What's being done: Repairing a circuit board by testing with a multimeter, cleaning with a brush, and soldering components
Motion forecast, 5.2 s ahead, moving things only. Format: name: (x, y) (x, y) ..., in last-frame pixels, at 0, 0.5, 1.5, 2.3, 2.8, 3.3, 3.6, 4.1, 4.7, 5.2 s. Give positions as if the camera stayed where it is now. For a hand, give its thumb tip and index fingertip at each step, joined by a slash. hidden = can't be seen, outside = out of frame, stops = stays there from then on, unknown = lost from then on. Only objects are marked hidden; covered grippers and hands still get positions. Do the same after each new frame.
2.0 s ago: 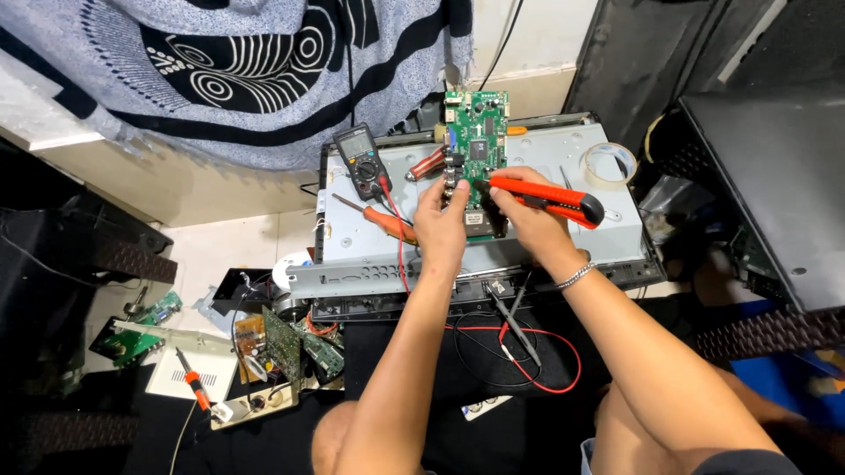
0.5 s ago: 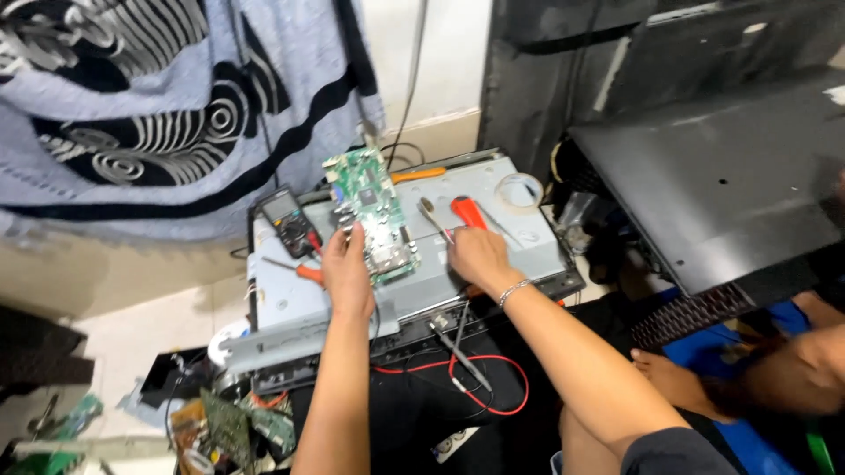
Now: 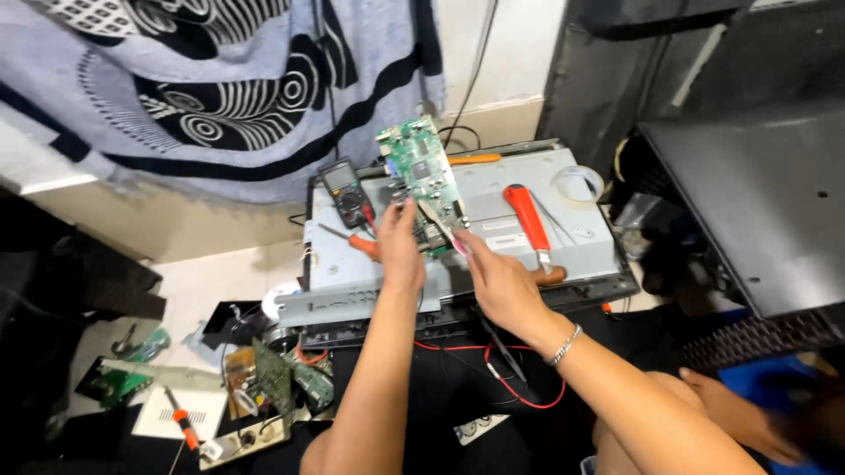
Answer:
green circuit board: (425, 185) (434, 193) (431, 188) (448, 197) (454, 204) (433, 210) (417, 207) (444, 213) (440, 203) (449, 207)
pink and white toothbrush: (445, 230) (448, 224) (445, 215) (444, 202) (451, 212) (446, 221) (455, 229) (461, 218) (448, 212) (455, 216)
left hand: (413, 197)/(406, 193) (429, 203)/(420, 199) (426, 206)/(424, 208) (432, 212)/(429, 212) (435, 217)/(431, 218) (417, 225)/(420, 229) (399, 217)/(400, 225) (422, 221)/(429, 230) (429, 218)/(424, 221) (436, 214)/(432, 217)
right hand: (475, 258)/(457, 234) (477, 256)/(457, 235) (479, 254)/(458, 229) (475, 245)/(456, 218) (477, 253)/(459, 227) (468, 268)/(465, 233) (477, 268)/(475, 245) (481, 266)/(478, 230) (472, 255)/(464, 226) (480, 256)/(469, 226)

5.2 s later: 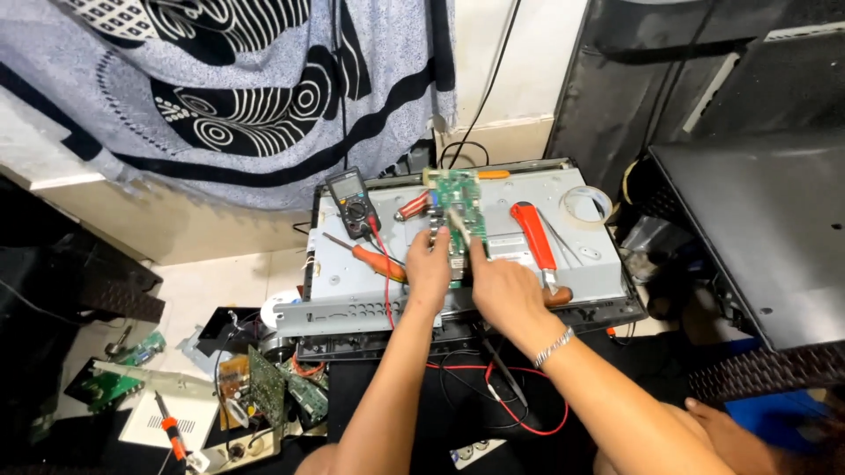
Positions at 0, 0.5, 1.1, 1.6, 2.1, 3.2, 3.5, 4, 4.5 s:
green circuit board: (457, 222) (432, 224) (437, 224) (448, 230) (445, 225) (462, 214) stops
red utility knife: (535, 239) (535, 239) (529, 233) (541, 190) (525, 202) (518, 227) stops
pink and white toothbrush: (462, 231) (465, 257) (507, 267) stops
left hand: (443, 228)/(439, 230) (422, 223)/(415, 227) (423, 223)/(408, 227) (429, 233)/(422, 233) (423, 229)/(425, 236) (447, 224)/(442, 222) stops
right hand: (486, 273)/(476, 241) (493, 270)/(484, 256) (533, 258)/(547, 251) (535, 209)/(545, 200) (503, 224)/(516, 201) (463, 228)/(467, 219) stops

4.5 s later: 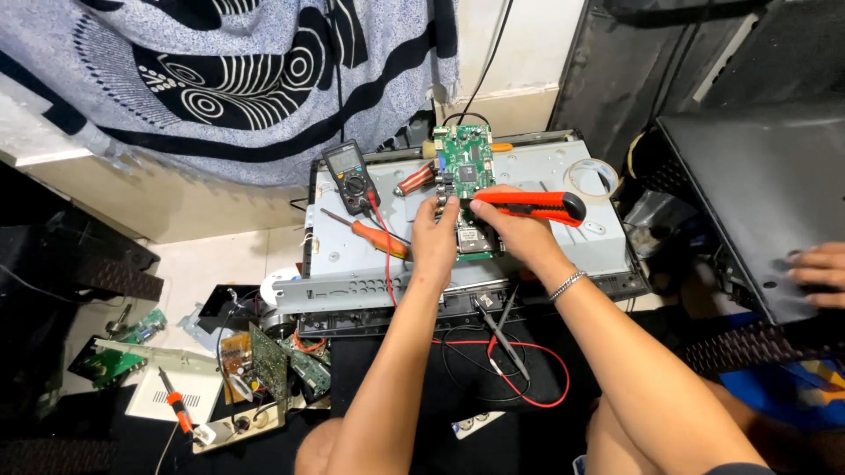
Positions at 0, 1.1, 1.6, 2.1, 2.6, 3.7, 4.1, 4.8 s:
red utility knife: (528, 205) (527, 204) (529, 205) (533, 194) (582, 192) (531, 198) (544, 189) (533, 202)
right hand: (467, 207)/(473, 199) (467, 208)/(471, 200) (468, 207)/(473, 197) (475, 206)/(481, 205) (524, 169)/(524, 172) (472, 208)/(478, 208) (477, 202)/(487, 201) (472, 204)/(477, 203)

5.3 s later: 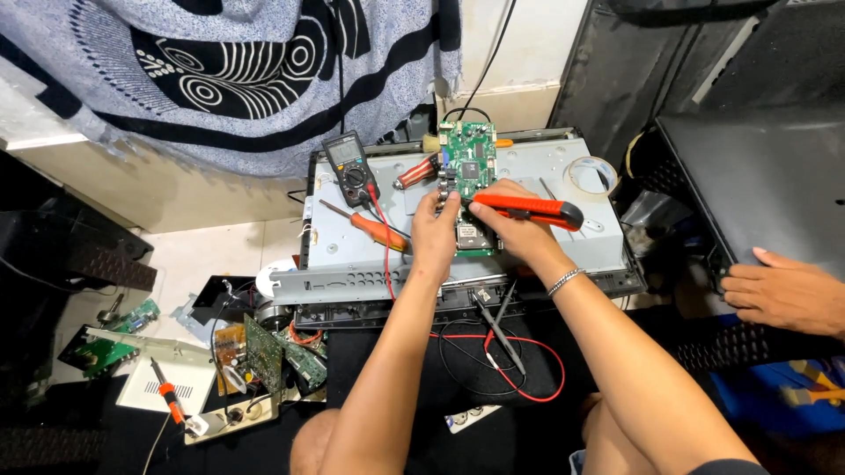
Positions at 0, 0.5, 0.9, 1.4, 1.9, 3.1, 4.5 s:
green circuit board: (470, 186) (473, 192) (474, 191) (473, 196) (463, 195) (444, 189) (471, 190)
red utility knife: (526, 208) (537, 195) (533, 200) (534, 190) (598, 179) (508, 227) (508, 227)
metal tweezers: hidden hidden hidden hidden hidden (551, 190) (507, 211)
left hand: (455, 194)/(451, 192) (457, 196)/(453, 197) (460, 197)/(455, 196) (460, 200)/(454, 198) (453, 199)/(444, 197) (447, 207)/(433, 200) (451, 192)/(451, 201)
right hand: (470, 208)/(471, 205) (482, 200)/(487, 203) (478, 203)/(481, 201) (476, 207)/(485, 205) (514, 187)/(514, 174) (534, 205)/(540, 210) (488, 214)/(482, 205)

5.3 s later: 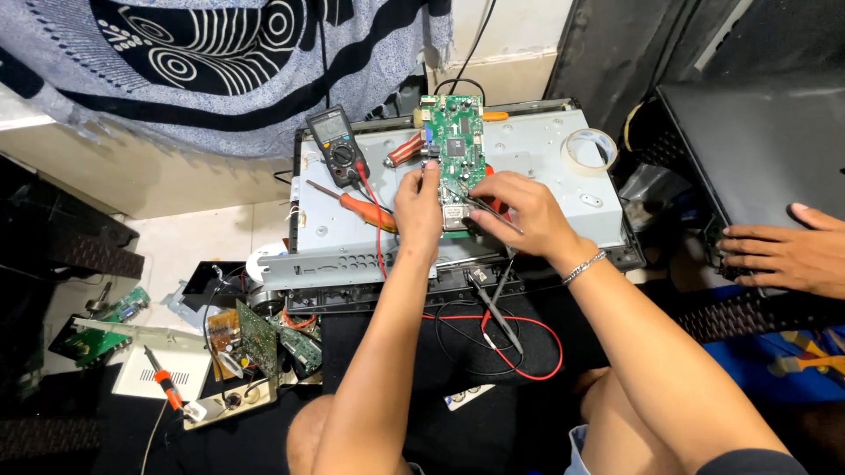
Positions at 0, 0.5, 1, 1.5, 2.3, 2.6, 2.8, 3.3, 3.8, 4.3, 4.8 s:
green circuit board: (456, 164) (447, 162) (445, 166) (451, 165) (452, 167) (450, 167) (448, 164) (435, 160) (444, 163) (453, 167) (455, 166)
metal tweezers: (486, 208) (472, 194) (489, 197) (482, 186) (475, 187) (470, 187) (459, 189) (524, 171) (474, 179) (464, 182) (466, 181)
left hand: (434, 166)/(435, 175) (426, 164)/(429, 174) (427, 166)/(427, 174) (431, 166)/(431, 175) (431, 167)/(433, 176) (430, 166)/(432, 177) (431, 164)/(429, 174) (417, 161)/(419, 169) (427, 163)/(428, 172) (431, 164)/(432, 174) (432, 165)/(435, 174)
right hand: (473, 208)/(471, 196) (493, 204)/(485, 193) (505, 207)/(491, 196) (489, 183)/(490, 189) (476, 181)/(479, 186) (476, 183)/(480, 191) (474, 193)/(473, 192) (535, 183)/(530, 174) (480, 184)/(479, 172) (468, 185)/(470, 183) (470, 180)/(473, 184)

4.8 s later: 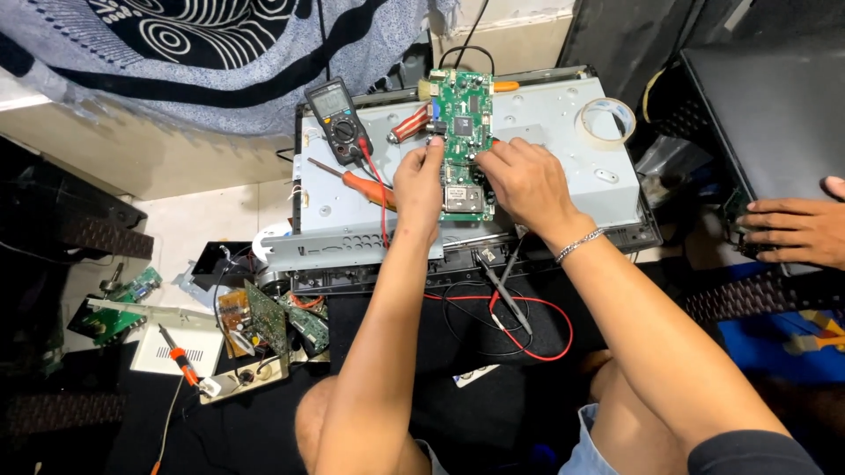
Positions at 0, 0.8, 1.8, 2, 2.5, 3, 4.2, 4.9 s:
green circuit board: (463, 144) (463, 143) (464, 142) (465, 143) (447, 137) (440, 142) (457, 145) (454, 144)
red utility knife: (504, 171) (504, 171) (504, 171) (504, 171) (504, 171) (504, 171) (539, 164) (533, 184)
metal tweezers: (474, 160) (475, 158) (480, 161) (479, 159) (475, 153) hidden (589, 181) (589, 181)
left hand: (439, 142)/(442, 152) (440, 142)/(442, 153) (441, 144)/(443, 153) (441, 144)/(442, 154) (429, 140)/(431, 149) (421, 141)/(421, 148) (439, 144)/(441, 150) (439, 146)/(437, 149)
right hand: (478, 158)/(482, 163) (480, 157)/(482, 162) (484, 162)/(487, 161) (481, 160)/(484, 163) (485, 157)/(485, 154) (529, 164)/(543, 154) (485, 166)/(491, 144) (476, 177)/(475, 156)

